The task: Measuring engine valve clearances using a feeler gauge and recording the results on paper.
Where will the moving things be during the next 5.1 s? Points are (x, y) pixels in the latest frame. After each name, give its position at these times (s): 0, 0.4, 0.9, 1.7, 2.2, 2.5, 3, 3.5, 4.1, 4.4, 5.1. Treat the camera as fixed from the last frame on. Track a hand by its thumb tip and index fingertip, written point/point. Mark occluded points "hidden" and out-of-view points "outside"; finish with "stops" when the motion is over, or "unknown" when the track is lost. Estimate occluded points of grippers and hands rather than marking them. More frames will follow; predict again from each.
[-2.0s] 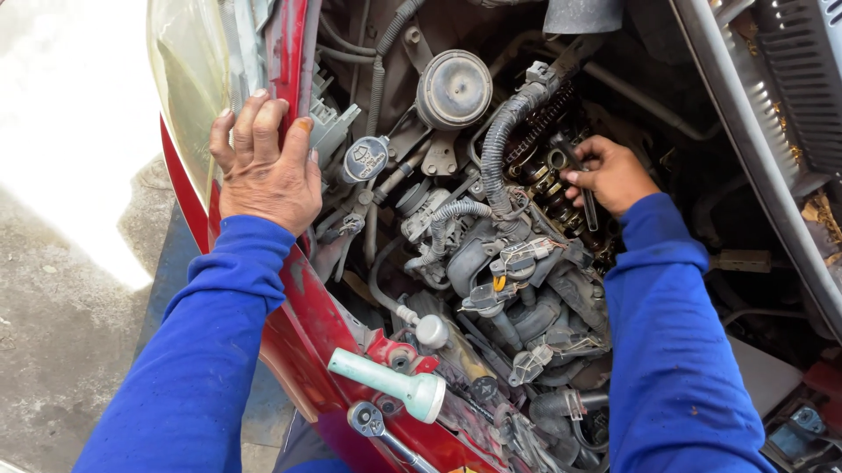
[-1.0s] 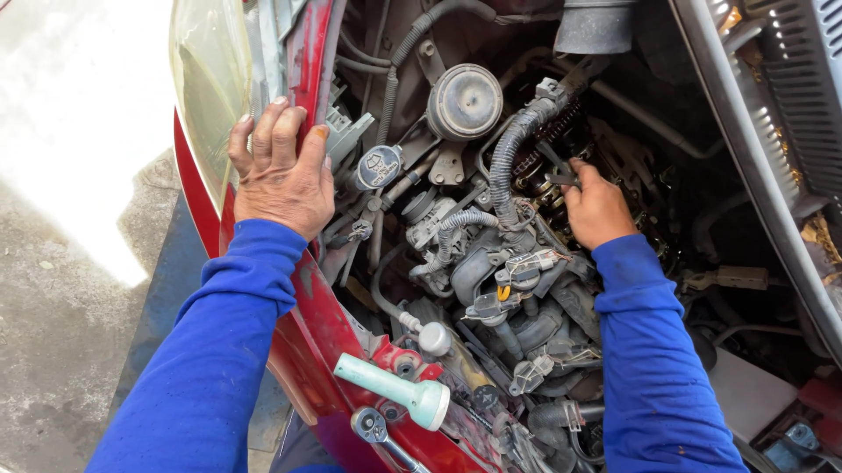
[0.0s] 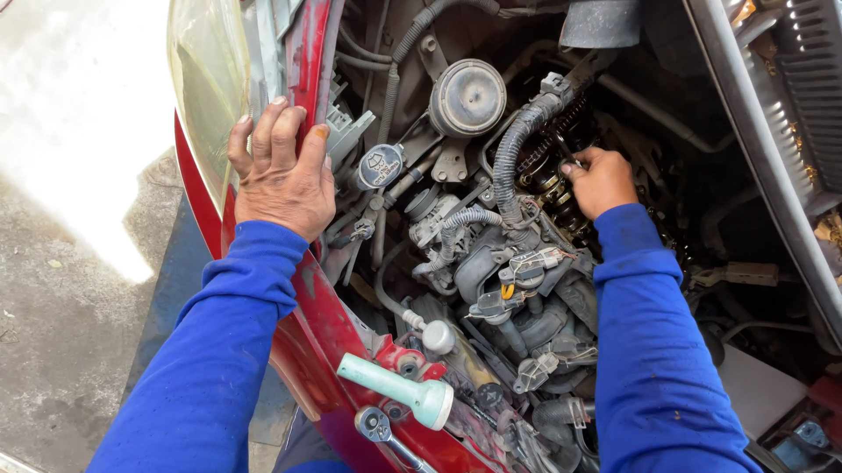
metal feeler gauge set: (572, 156) (568, 152) (571, 169) (578, 156) (576, 156) (574, 149) (571, 150) (567, 156) (614, 364) outside outside
left hand: (325, 156)/(322, 131) (319, 162)/(324, 133) (321, 159)/(325, 133) (327, 154)/(324, 133) (325, 153)/(324, 132) (316, 163)/(322, 133) (317, 162)/(323, 132) (319, 164)/(325, 134) (328, 167)/(325, 135) (352, 223)/(343, 205) outside
right hand: (567, 169)/(572, 160) (562, 164)/(571, 156) (572, 180)/(577, 168) (578, 172)/(582, 166) (569, 168)/(577, 164) (564, 157)/(570, 161) (564, 160)/(574, 156) (563, 167)/(569, 156) (618, 389)/(611, 345) outside outside

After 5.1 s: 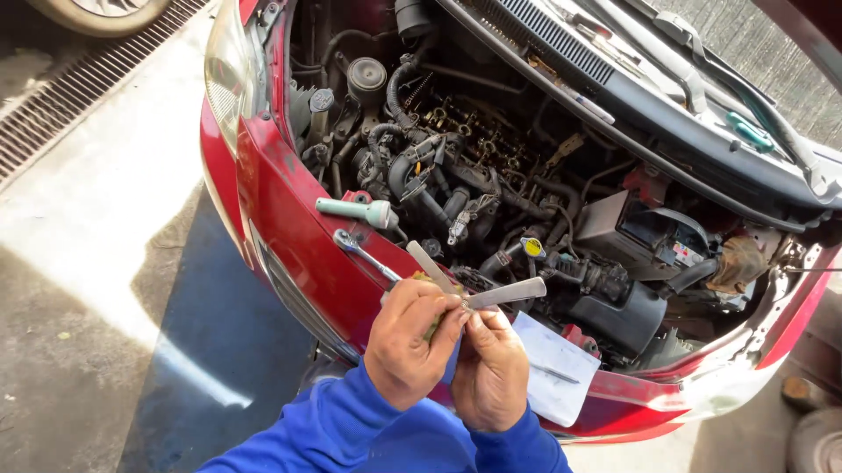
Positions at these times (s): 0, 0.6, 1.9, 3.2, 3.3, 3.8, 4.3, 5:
metal feeler gauge set: (464, 300) (485, 390) (496, 460) (486, 409) (488, 412) (477, 435) (459, 399) (434, 396)
left hand: (458, 310)/(455, 305) (481, 411)/(486, 410) (478, 441)/(477, 454) (472, 417)/(472, 425) (470, 410)/(473, 423) (464, 414)/(471, 424) (442, 409)/(443, 416) (425, 399)/(433, 409)
right hand: (471, 319)/(469, 314) (484, 391)/(488, 401) (506, 455)/(507, 449) (489, 421)/(496, 407) (490, 424)/(500, 417) (493, 441)/(498, 432) (461, 411)/(461, 402) (450, 406)/(452, 403)

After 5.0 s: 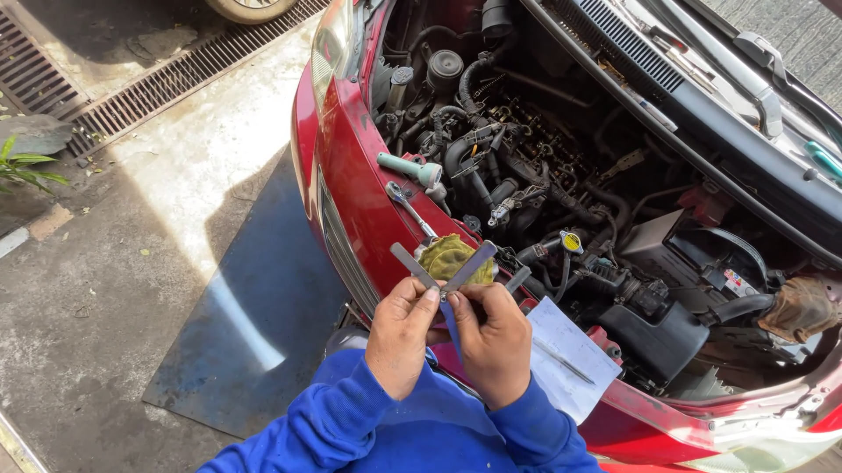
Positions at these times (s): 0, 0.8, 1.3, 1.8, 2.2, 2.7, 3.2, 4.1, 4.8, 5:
metal feeler gauge set: (443, 289) (450, 304) (444, 291) (434, 314) (431, 322) (461, 308) (487, 320) (472, 352) (450, 350) (445, 342)
left hand: (435, 291)/(441, 302) (446, 314)/(450, 298) (438, 295)/(444, 286) (428, 314)/(439, 312) (427, 319)/(437, 322) (428, 343)/(434, 321) (439, 317)/(447, 294) (420, 337)/(419, 315) (407, 320)/(418, 305) (401, 310)/(414, 297)
right hand: (456, 298)/(459, 299) (457, 318)/(458, 312) (456, 304)/(458, 301) (483, 303)/(474, 316) (482, 314)/(482, 300) (486, 327)/(484, 322) (498, 315)/(485, 315) (479, 348)/(473, 347) (440, 331)/(438, 336) (440, 323)/(432, 320)

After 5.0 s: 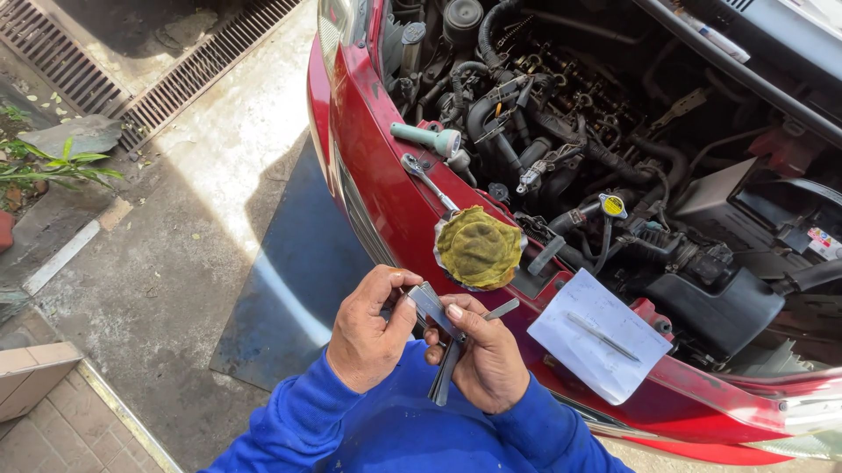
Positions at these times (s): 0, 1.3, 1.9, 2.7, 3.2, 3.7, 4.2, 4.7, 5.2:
metal feeler gauge set: (454, 330) (424, 293) (422, 330) (417, 325) (413, 321) (416, 327) (418, 326) (420, 332) (428, 338)
left hand: (403, 298)/(417, 284) (349, 299)/(347, 288) (422, 330)/(426, 345) (412, 316)/(423, 336) (408, 315)/(420, 329) (413, 323)/(429, 330) (414, 336)/(430, 340) (415, 338)/(439, 335) (422, 347)/(423, 361)
right hand: (450, 309)/(442, 305) (436, 332)/(426, 295) (443, 340)/(450, 297) (448, 328)/(444, 323) (442, 339)/(454, 291) (458, 316)/(459, 312) (461, 320)/(464, 319) (460, 296)/(459, 281) (399, 305)/(423, 298)

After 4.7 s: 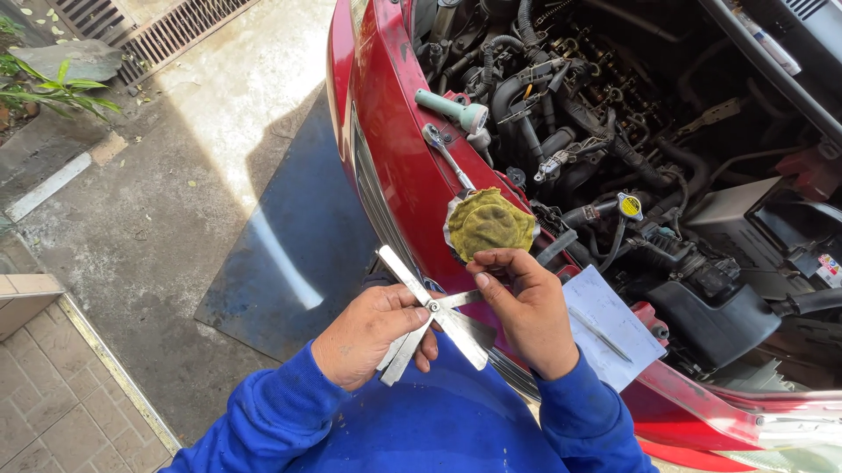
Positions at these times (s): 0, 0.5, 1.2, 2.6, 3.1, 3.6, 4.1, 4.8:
metal feeler gauge set: (433, 307) (440, 315) (435, 309) (417, 286) (421, 283) (421, 280) (425, 284) (420, 295)
left hand: (428, 313)/(452, 313) (432, 323)/(432, 337) (424, 315)/(444, 316) (418, 278)/(433, 287) (420, 275)/(434, 270) (417, 271)/(431, 265) (424, 279)/(433, 269) (418, 287)/(433, 279)
right hand: (478, 276)/(478, 260) (415, 278)/(441, 273) (439, 256)/(448, 252) (459, 273)/(454, 288) (457, 282)/(462, 268) (460, 290)/(465, 289) (461, 287)/(467, 281) (466, 275)/(459, 285)

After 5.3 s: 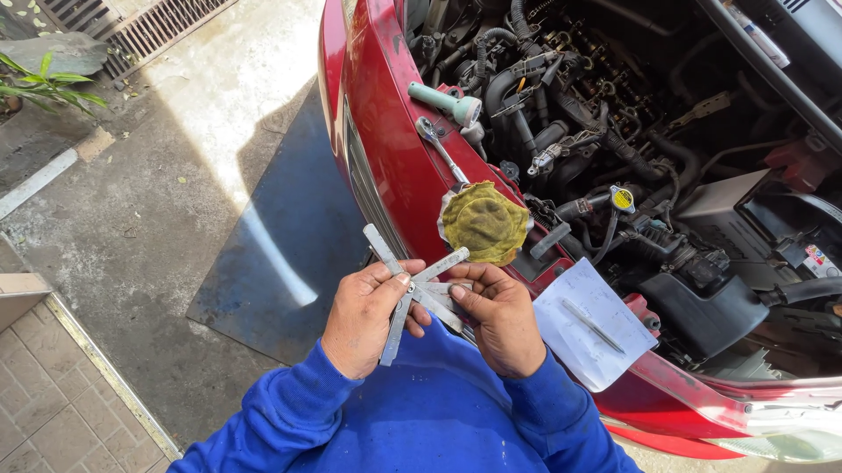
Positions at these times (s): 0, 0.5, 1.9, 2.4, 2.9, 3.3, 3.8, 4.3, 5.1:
metal feeler gauge set: (412, 285) (414, 286) (444, 301) (443, 305) (442, 307) (449, 312) (442, 296) (443, 262) (450, 195)
left hand: (406, 280)/(423, 269) (409, 300)/(427, 268) (405, 314)/(447, 264) (418, 327)/(422, 270) (383, 301)/(390, 286) (386, 290)/(395, 285) (395, 272)/(401, 266) (398, 245)/(413, 225) (410, 169)/(407, 164)
right hand: (449, 289)/(451, 274) (455, 290)/(461, 275) (466, 315)/(464, 290) (459, 314)/(457, 308) (476, 323)/(474, 319) (470, 331)/(473, 326) (447, 310)/(446, 293) (444, 275)/(449, 257) (435, 191)/(443, 186)

